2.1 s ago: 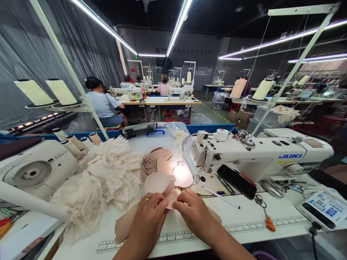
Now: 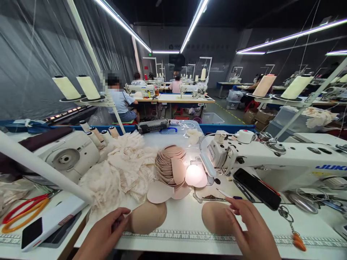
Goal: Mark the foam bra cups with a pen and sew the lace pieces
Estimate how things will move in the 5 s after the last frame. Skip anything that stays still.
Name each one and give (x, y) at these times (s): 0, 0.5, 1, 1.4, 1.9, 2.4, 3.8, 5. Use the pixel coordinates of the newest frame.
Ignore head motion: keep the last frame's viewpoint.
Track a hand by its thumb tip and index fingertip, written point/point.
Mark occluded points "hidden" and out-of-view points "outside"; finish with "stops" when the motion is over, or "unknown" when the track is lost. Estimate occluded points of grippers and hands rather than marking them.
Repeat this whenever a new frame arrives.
beige foam bra cup: (196, 176) (196, 176) (196, 176) (196, 176) (196, 173) (201, 218) hidden hidden
left hand: (128, 216)/(130, 213) (146, 224)/(150, 208) (170, 200)/(177, 192) (162, 194)/(168, 184) (190, 182)/(196, 184) (194, 206)/(191, 213) (171, 170)/(175, 162) (157, 192)/(164, 186)
right hand: (226, 212)/(224, 201) (171, 204)/(166, 208) (232, 212)/(226, 203) (203, 196)/(195, 202) (242, 216)/(239, 210) (222, 214)/(210, 202) (202, 204)/(195, 201) (231, 201)/(225, 192)

